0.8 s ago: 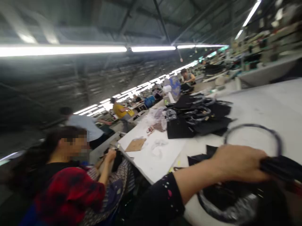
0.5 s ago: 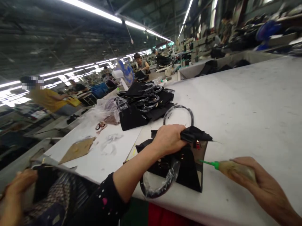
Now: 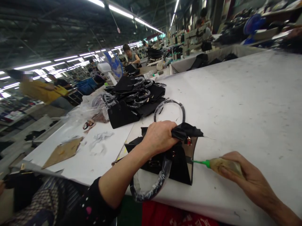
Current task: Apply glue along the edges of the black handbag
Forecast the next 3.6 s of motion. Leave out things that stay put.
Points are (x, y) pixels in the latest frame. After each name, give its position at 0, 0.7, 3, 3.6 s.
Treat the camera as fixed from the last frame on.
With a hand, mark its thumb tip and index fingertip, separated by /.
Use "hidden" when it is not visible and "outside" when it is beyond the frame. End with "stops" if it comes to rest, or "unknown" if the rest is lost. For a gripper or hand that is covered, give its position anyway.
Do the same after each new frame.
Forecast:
black handbag with plastic-wrapped handles: (168, 156) (168, 160) (165, 172) (165, 174)
glue bottle with green nozzle: (224, 167) (223, 169) hidden (228, 187)
left hand: (177, 135)/(174, 137) (175, 144)/(175, 145) (161, 163)/(168, 164) (162, 166)/(171, 163)

